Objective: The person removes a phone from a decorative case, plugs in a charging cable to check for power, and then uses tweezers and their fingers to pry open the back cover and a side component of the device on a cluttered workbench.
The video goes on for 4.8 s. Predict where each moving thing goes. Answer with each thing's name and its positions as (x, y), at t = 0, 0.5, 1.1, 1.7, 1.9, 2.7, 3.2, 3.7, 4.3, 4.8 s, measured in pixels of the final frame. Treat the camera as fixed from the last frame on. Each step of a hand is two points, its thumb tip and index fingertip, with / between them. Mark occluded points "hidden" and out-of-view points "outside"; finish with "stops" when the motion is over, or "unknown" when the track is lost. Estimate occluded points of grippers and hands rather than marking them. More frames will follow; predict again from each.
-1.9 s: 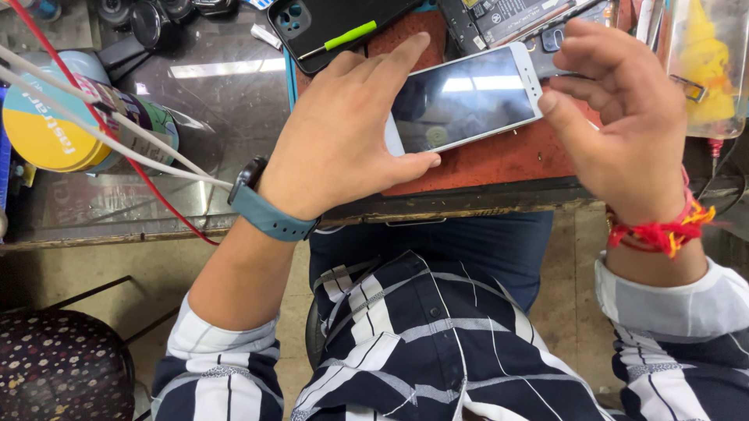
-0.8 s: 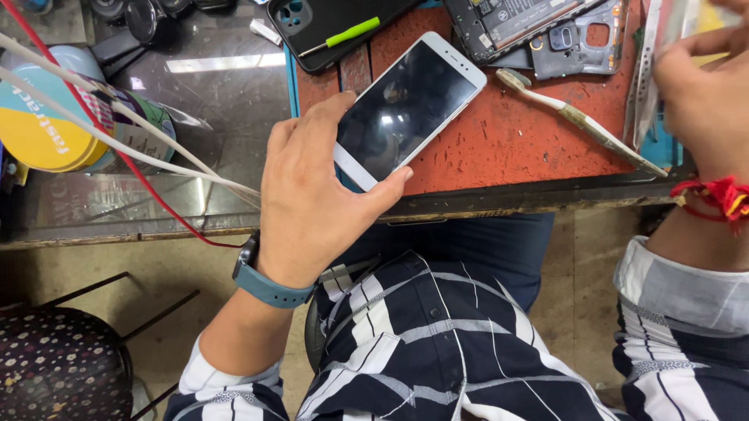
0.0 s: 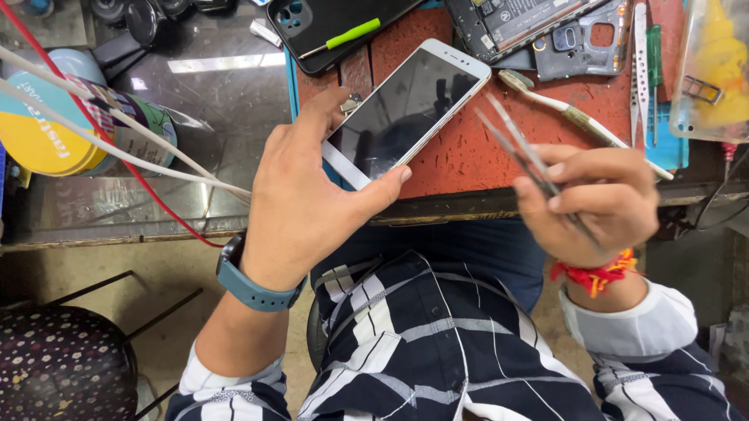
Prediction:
white smartphone: (404, 115) (403, 115) (405, 110) (407, 110) (406, 112) (406, 110) (407, 109) (408, 107) (407, 114) (442, 125)
metal tweezers: (538, 170) (513, 181) (485, 167) (524, 133) (513, 111) (492, 97) (493, 89) (517, 109) (640, 107) (671, 64)
left hand: (398, 176)/(348, 89) (397, 177)/(346, 89) (399, 170)/(342, 86) (401, 170)/(344, 84) (400, 175)/(347, 89) (402, 173)/(349, 86) (402, 168)/(346, 79) (402, 171)/(346, 83) (399, 178)/(346, 89) (409, 196)/(371, 115)
right hand: (522, 181)/(560, 191) (493, 186)/(522, 204) (470, 180)/(483, 199) (493, 147)/(481, 143) (470, 124)/(462, 101) (466, 111)/(461, 94) (467, 103)/(462, 90) (490, 129)/(490, 118) (642, 81)/(631, 74) (702, 59)/(683, 48)

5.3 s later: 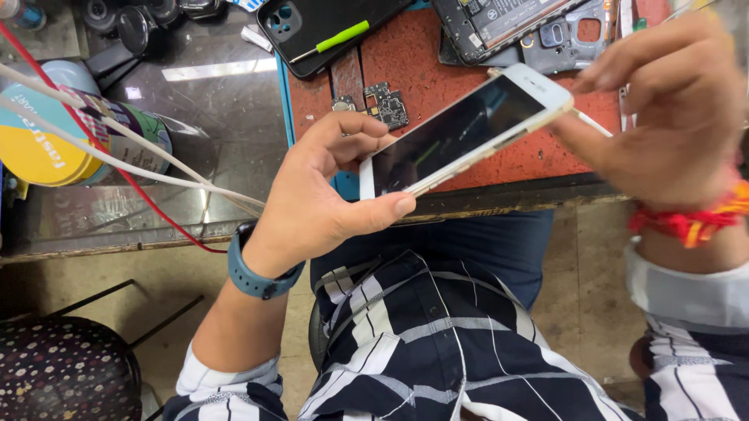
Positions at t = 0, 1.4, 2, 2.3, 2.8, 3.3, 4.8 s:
white smartphone: (463, 136) (464, 185) (469, 177) (470, 176) (479, 166) (487, 152) (485, 134)
left hand: (405, 209)/(384, 130) (392, 243)/(393, 144) (395, 236)/(396, 150) (396, 232)/(393, 151) (408, 226)/(396, 155) (421, 213)/(400, 156) (456, 203)/(404, 158)
right hand: (564, 114)/(635, 88) (529, 172)/(633, 148) (527, 173)/(639, 144) (525, 168)/(636, 145) (547, 164)/(628, 165) (546, 158)/(634, 162) (556, 126)/(561, 143)

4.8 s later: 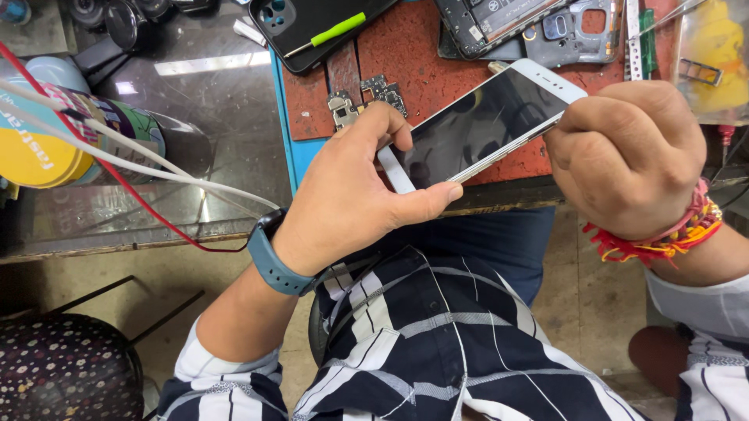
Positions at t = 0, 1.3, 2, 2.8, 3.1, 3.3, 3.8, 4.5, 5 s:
white smartphone: (482, 126) (485, 181) (483, 209) (489, 224) (488, 224) (488, 225) (483, 216) (480, 205) (484, 189)
left hand: (453, 197)/(400, 152) (404, 248)/(374, 180) (395, 256)/(374, 183) (393, 263)/(370, 188) (391, 258)/(365, 191) (393, 259)/(365, 193) (392, 253)/(363, 194) (397, 250)/(364, 188) (401, 243)/(368, 184)
right hand: (557, 117)/(561, 134) (550, 185)/(647, 109) (578, 164)/(603, 120) (575, 179)/(628, 130) (568, 218)/(643, 144) (564, 212)/(651, 151) (547, 186)/(646, 167) (554, 186)/(645, 186) (572, 185)/(643, 193)

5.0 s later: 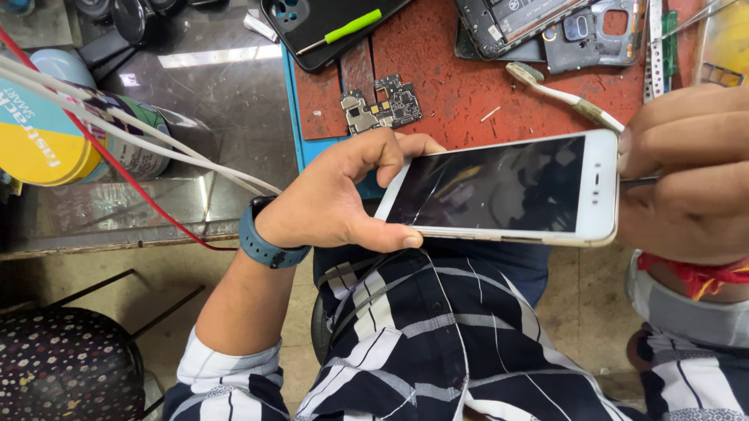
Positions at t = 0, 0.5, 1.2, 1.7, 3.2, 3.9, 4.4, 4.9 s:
white smartphone: (496, 189) (495, 180) (511, 161) (519, 136) (515, 119) (492, 111) (475, 117) (478, 131)
left hand: (410, 242)/(378, 181) (413, 233)/(377, 172) (428, 228)/(383, 170) (452, 214)/(395, 170) (459, 202)/(398, 164) (430, 190)/(378, 157) (408, 151)/(419, 129) (429, 172)/(447, 131)
right hand: (586, 187)/(660, 198) (577, 198)/(655, 205) (576, 159)/(655, 212) (588, 137)/(629, 164) (575, 112)/(643, 129) (579, 140)/(576, 16) (543, 137)/(544, 84) (546, 149)/(548, 111)

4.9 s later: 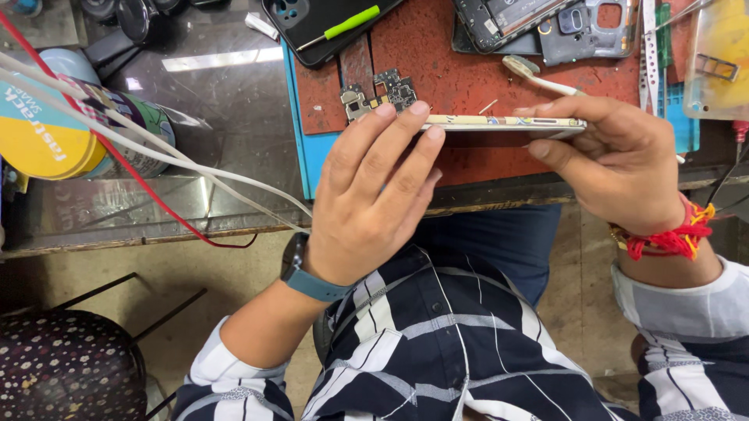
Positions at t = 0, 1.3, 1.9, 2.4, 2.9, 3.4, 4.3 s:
white smartphone: (470, 129) (476, 152) (488, 125) (490, 131) (499, 154) (505, 155) (517, 166)
left hand: (423, 171)/(438, 129) (463, 166)/(440, 147) (463, 151)/(454, 97) (468, 160)/(437, 69) (486, 196)/(464, 78) (486, 196)/(465, 75) (490, 200)/(476, 82)
right hand: (539, 145)/(540, 108) (484, 171)/(483, 137) (503, 139)/(509, 95) (599, 99)/(567, 86) outside/(604, 90) outside/(610, 76) (747, 49)/(621, 98)

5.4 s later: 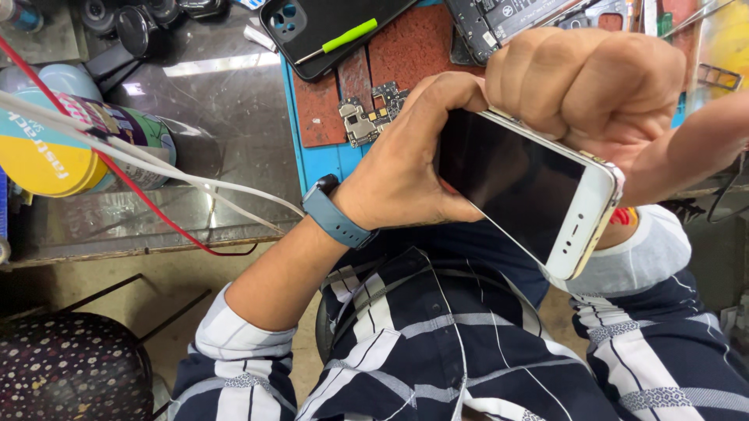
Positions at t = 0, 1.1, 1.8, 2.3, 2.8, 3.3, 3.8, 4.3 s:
left hand: (490, 205)/(474, 94) (489, 203)/(482, 117) (489, 208)/(486, 115) (496, 202)/(484, 102) (482, 203)/(475, 108) (487, 201)/(476, 111) (487, 207)/(483, 110) (486, 219)/(484, 116)
right hand: outside/(593, 137) outside/(637, 177) outside/(628, 192) (696, 167)/(659, 160) outside/(642, 148) outside/(622, 158) (736, 208)/(629, 178) (621, 234)/(664, 166)

